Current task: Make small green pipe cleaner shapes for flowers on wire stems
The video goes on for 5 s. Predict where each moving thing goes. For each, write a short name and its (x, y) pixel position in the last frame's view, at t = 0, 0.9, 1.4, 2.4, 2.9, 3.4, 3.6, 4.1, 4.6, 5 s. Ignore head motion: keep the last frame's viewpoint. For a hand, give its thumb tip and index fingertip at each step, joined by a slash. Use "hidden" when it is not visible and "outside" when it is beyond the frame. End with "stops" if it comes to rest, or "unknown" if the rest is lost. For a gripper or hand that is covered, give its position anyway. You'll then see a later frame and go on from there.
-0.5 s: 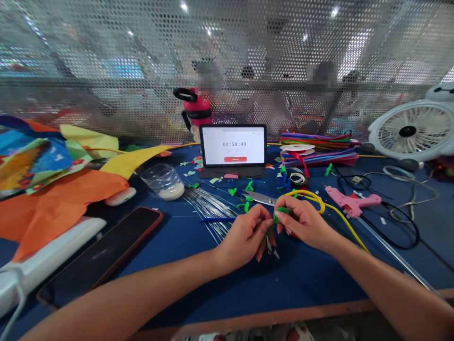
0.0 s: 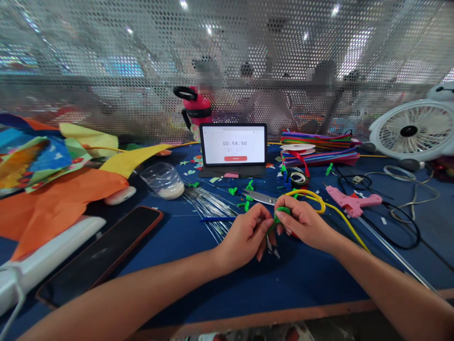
green pipe cleaner: (276, 219) (278, 222) (276, 217) (275, 219) (277, 214) (275, 215) (273, 215) (266, 240) (277, 219) (261, 242)
left hand: (274, 219)/(271, 227) (276, 221)/(270, 228) (272, 217)/(269, 228) (271, 218)/(268, 228) (271, 221)/(269, 228) (271, 220)/(269, 228) (271, 217)/(269, 226) (279, 225)/(271, 233) (266, 225)/(268, 231) (279, 226)/(270, 236)
right hand: (276, 213)/(277, 218) (278, 209)/(281, 217) (273, 222)/(277, 219) (271, 223)/(277, 221) (271, 218)/(276, 220) (272, 219)/(276, 219) (272, 220)/(274, 219) (282, 227)/(276, 232) (274, 225)/(273, 227) (283, 232)/(273, 240)

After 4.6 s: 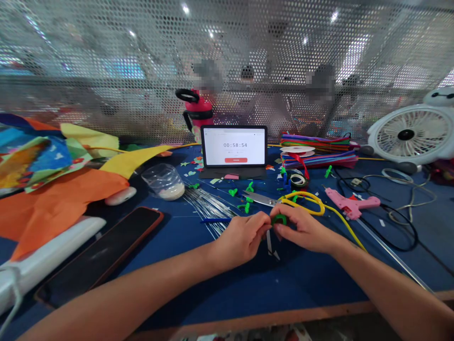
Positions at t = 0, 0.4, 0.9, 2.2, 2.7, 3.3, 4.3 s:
green pipe cleaner: (277, 220) (262, 243) (276, 222) (272, 223) (274, 220) (272, 224) (263, 232)
left hand: (266, 226)/(268, 232) (280, 226)/(270, 237) (266, 228)/(268, 235) (272, 231)/(270, 230) (274, 218)/(269, 225) (277, 221)/(269, 234) (278, 219)/(270, 228)
right hand: (274, 226)/(273, 228) (283, 233)/(273, 241) (274, 226)/(275, 231) (279, 218)/(280, 225) (278, 218)/(280, 226) (278, 220)/(279, 228) (276, 217)/(279, 224)

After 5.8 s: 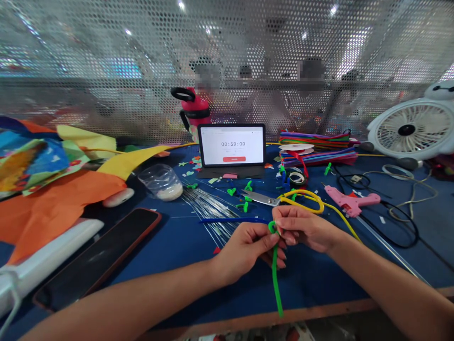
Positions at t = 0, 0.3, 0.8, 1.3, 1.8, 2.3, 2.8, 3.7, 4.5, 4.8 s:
green pipe cleaner: (275, 260) (274, 257) (271, 251) (270, 256) (278, 252) (277, 252) (276, 255) (274, 244) (268, 240) (265, 241)
left hand: (284, 236)/(287, 247) (281, 231)/(284, 243) (274, 225)/(279, 237) (277, 229)/(279, 242) (277, 232)/(275, 233) (270, 223)/(270, 218) (271, 225)/(270, 224) (270, 222)/(270, 223) (269, 216)/(267, 218) (270, 218)/(268, 222)
right hand: (276, 223)/(284, 230) (273, 216)/(278, 224) (277, 219)/(272, 213) (278, 220)/(271, 218) (279, 218)/(272, 216) (279, 218)/(272, 217) (278, 222)/(272, 221) (275, 223)/(275, 221) (274, 215)/(274, 214) (273, 220)/(274, 222)

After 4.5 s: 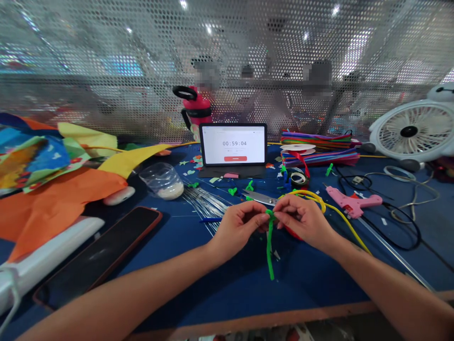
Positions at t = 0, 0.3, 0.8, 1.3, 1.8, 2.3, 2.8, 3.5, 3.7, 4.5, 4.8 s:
green pipe cleaner: (270, 241) (267, 242) (260, 233) (268, 216) (277, 229) (276, 229) (264, 236) (281, 194) (280, 197) (279, 196) (277, 200)
left hand: (271, 216)/(268, 218) (272, 219)/(270, 223) (268, 212)/(265, 217) (273, 218)/(268, 230) (278, 229)/(273, 239) (277, 226)/(273, 237) (271, 219)/(272, 220) (270, 230)/(273, 234) (272, 233)/(268, 242) (266, 225)/(271, 222) (265, 222)/(270, 224)
right hand: (276, 215)/(276, 215) (275, 220)/(276, 222) (276, 212)/(277, 218) (275, 216)/(280, 221) (272, 223)/(278, 222) (273, 219)/(278, 221) (274, 215)/(277, 217) (283, 231)/(283, 237) (281, 233)/(288, 244) (281, 224)/(280, 228) (282, 228)/(279, 229)

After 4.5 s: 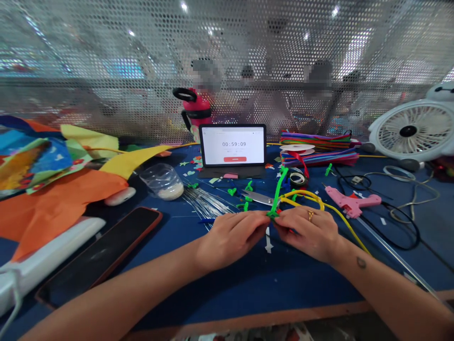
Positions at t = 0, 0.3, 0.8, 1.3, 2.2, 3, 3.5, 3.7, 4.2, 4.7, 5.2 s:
green pipe cleaner: (277, 196) (275, 200) (272, 195) (256, 196) (271, 214) (270, 212) (272, 209) (273, 211) (272, 214) (271, 223) (274, 194)
left hand: (264, 225)/(268, 222) (263, 222)/(267, 224) (265, 224)/(270, 222) (271, 232)/(261, 220) (270, 221)/(270, 225) (272, 218)/(271, 221) (273, 218)/(272, 223) (273, 219)/(272, 220) (268, 219)/(270, 222) (263, 222)/(270, 229) (268, 221)/(260, 202)
right hand: (279, 224)/(278, 227) (280, 228)/(276, 229) (281, 224)/(280, 226) (287, 226)/(277, 224) (274, 213)/(278, 215) (272, 212)/(276, 213) (273, 210)/(275, 211) (275, 206)/(277, 209) (272, 216)/(276, 215) (267, 226)/(272, 227) (279, 217)/(279, 221)

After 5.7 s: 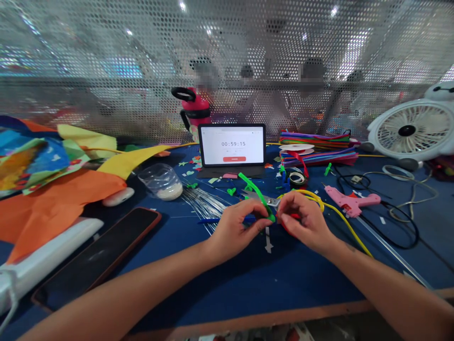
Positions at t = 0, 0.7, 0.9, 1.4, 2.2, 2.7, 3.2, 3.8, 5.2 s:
green pipe cleaner: (260, 195) (278, 204) (271, 198) (258, 186) (234, 155) (247, 168) (248, 169) (250, 161) (246, 166)
scissors with red and yellow handles: (277, 203) (277, 203) (277, 203) (278, 203) (267, 204) (267, 207) (268, 208) (270, 210) (282, 196)
small green pipe cleaner shape: hidden hidden hidden hidden hidden hidden hidden (227, 182) (228, 195)
left hand: (272, 222)/(268, 221) (266, 215)/(264, 207) (259, 205)/(259, 198) (250, 194)/(247, 191) (227, 171)/(222, 169) (239, 182)/(234, 180) (239, 182)/(234, 180) (240, 182)/(236, 180) (237, 166)/(240, 166)
right hand: (279, 216)/(277, 212) (274, 209)/(275, 207) (277, 213)/(281, 208) (296, 216)/(295, 204) (272, 236)/(274, 217) (271, 238)/(273, 223) (275, 236)/(275, 226) (270, 226)/(279, 229) (288, 209)/(297, 203)

